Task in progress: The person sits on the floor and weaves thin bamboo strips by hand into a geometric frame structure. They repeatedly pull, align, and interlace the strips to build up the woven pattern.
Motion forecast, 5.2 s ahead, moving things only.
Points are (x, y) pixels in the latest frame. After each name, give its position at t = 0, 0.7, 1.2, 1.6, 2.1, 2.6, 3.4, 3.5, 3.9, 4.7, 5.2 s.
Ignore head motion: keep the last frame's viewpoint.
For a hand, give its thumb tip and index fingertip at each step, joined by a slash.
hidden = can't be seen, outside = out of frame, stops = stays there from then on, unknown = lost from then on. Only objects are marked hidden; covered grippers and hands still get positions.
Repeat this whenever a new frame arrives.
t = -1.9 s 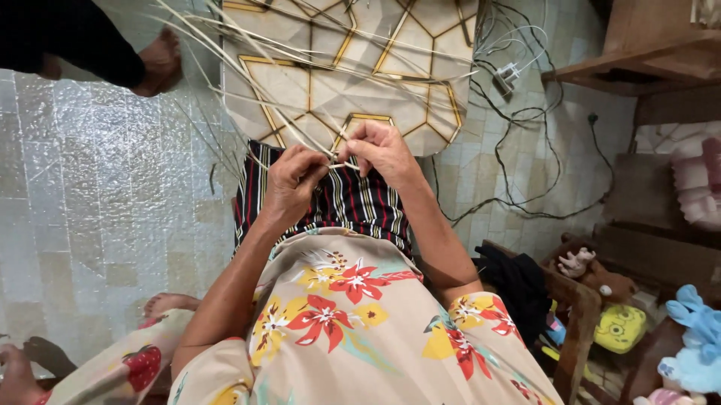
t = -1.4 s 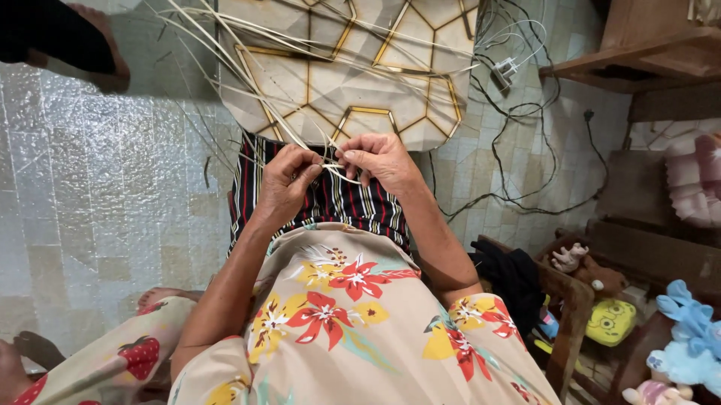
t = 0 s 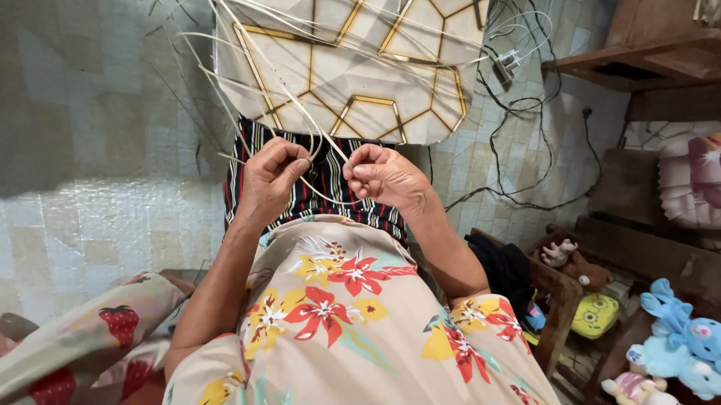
woven bamboo strip bundle: (310, 169) (329, 165) (331, 169) (334, 171) (332, 166) (331, 162) (333, 172) stops
left hand: (308, 160)/(308, 159) (324, 155)/(324, 152) (327, 164)/(329, 160) (331, 168)/(332, 166) (327, 164)/(328, 162) (328, 163)/(328, 160) (330, 173)/(329, 173) (331, 174)/(331, 174) (342, 180)/(346, 179) (333, 172)/(331, 171) (338, 176)/(336, 168)
right hand: (355, 170)/(351, 160) (346, 186)/(341, 180) (341, 189)/(337, 192) (338, 190)/(339, 183) (343, 191)/(341, 180) (347, 179)/(342, 177) (374, 147)/(372, 146) (370, 147)/(368, 147) (336, 168)/(336, 166) (347, 171)/(340, 157) (342, 175)/(343, 143)

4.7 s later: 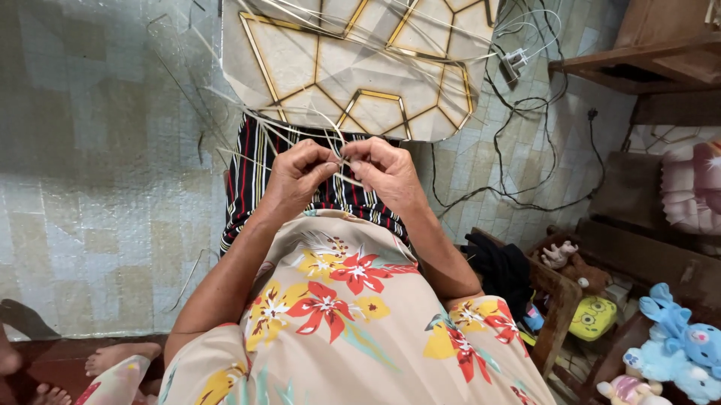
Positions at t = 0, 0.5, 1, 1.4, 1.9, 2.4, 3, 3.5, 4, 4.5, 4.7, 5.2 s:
right hand: (351, 165)/(345, 151) (347, 169)/(349, 137) (347, 169)/(350, 133) (351, 166)/(353, 134) (347, 168)/(348, 136) (348, 171)/(349, 138) (347, 151)/(348, 144) (345, 165)/(341, 151) (345, 160)/(343, 150) (344, 155)/(347, 153) stops

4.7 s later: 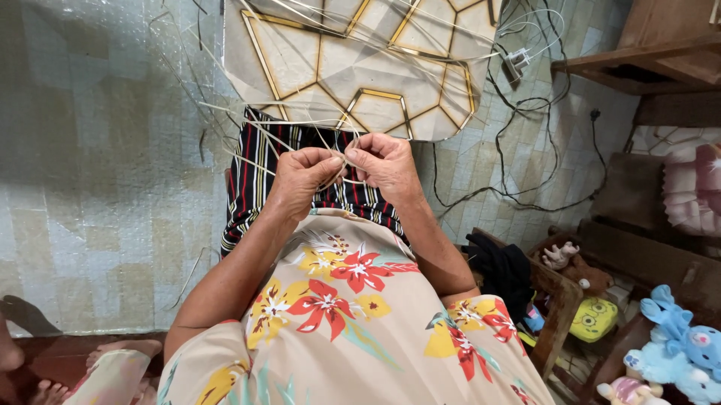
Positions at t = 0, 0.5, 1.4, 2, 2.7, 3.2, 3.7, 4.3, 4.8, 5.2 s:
woven bamboo strip bundle: (341, 158) (341, 158) (336, 146) (339, 143) (336, 139) (324, 154) (349, 175) (343, 179) stops
long thin bamboo strip: hidden hidden (365, 35) (373, 39) (404, 40) (397, 102) (393, 153) (354, 157) (346, 175) (340, 177)
left hand: (341, 160)/(340, 163) (343, 161)/(339, 162) (339, 152)/(336, 159) (342, 146)/(339, 151) (340, 144)/(338, 149) (328, 156)/(325, 159) (356, 181)/(349, 185) (351, 186)/(344, 196) (347, 185)/(342, 190) (351, 181)/(348, 179)
right hand: (347, 151)/(351, 152) (349, 150)/(348, 151) (493, 79)/(495, 64) (498, 44)/(499, 45) (575, 13)/(561, 24) outside (392, 139)/(395, 141) (354, 179)/(360, 173) (352, 183)/(346, 175) (351, 181)/(345, 167)

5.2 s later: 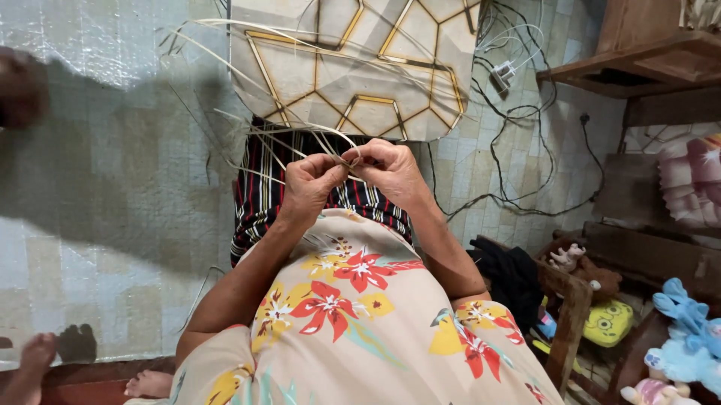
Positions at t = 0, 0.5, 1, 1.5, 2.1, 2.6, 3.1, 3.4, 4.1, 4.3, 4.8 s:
long thin bamboo strip: (341, 160) (339, 158) (341, 162) (342, 162) (344, 163) (359, 162) (357, 160) (345, 154) (343, 155) stops
left hand: (352, 168)/(349, 166) (350, 165)/(346, 165) (348, 168)/(346, 168) (344, 162)/(346, 169) (347, 167)/(346, 169) (346, 162)/(343, 166) (343, 158)/(341, 161) (340, 153)/(339, 155) (346, 157)/(342, 159) (345, 158)/(340, 158) (344, 163)/(339, 163)
right hand: (352, 169)/(346, 155) (352, 167)/(345, 156) (354, 172)/(348, 157) (357, 171)/(348, 158) (359, 168)/(351, 154) (391, 143)/(388, 146) (372, 142)/(366, 150) (357, 154)/(353, 151) (348, 163)/(360, 133) (346, 163)/(359, 132) (338, 167)/(340, 157)

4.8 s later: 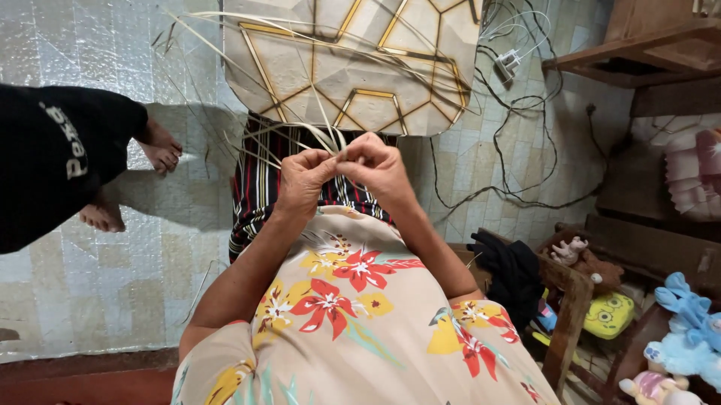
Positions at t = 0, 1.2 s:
right hand: (335, 165)/(337, 154) (497, 111)/(501, 108)

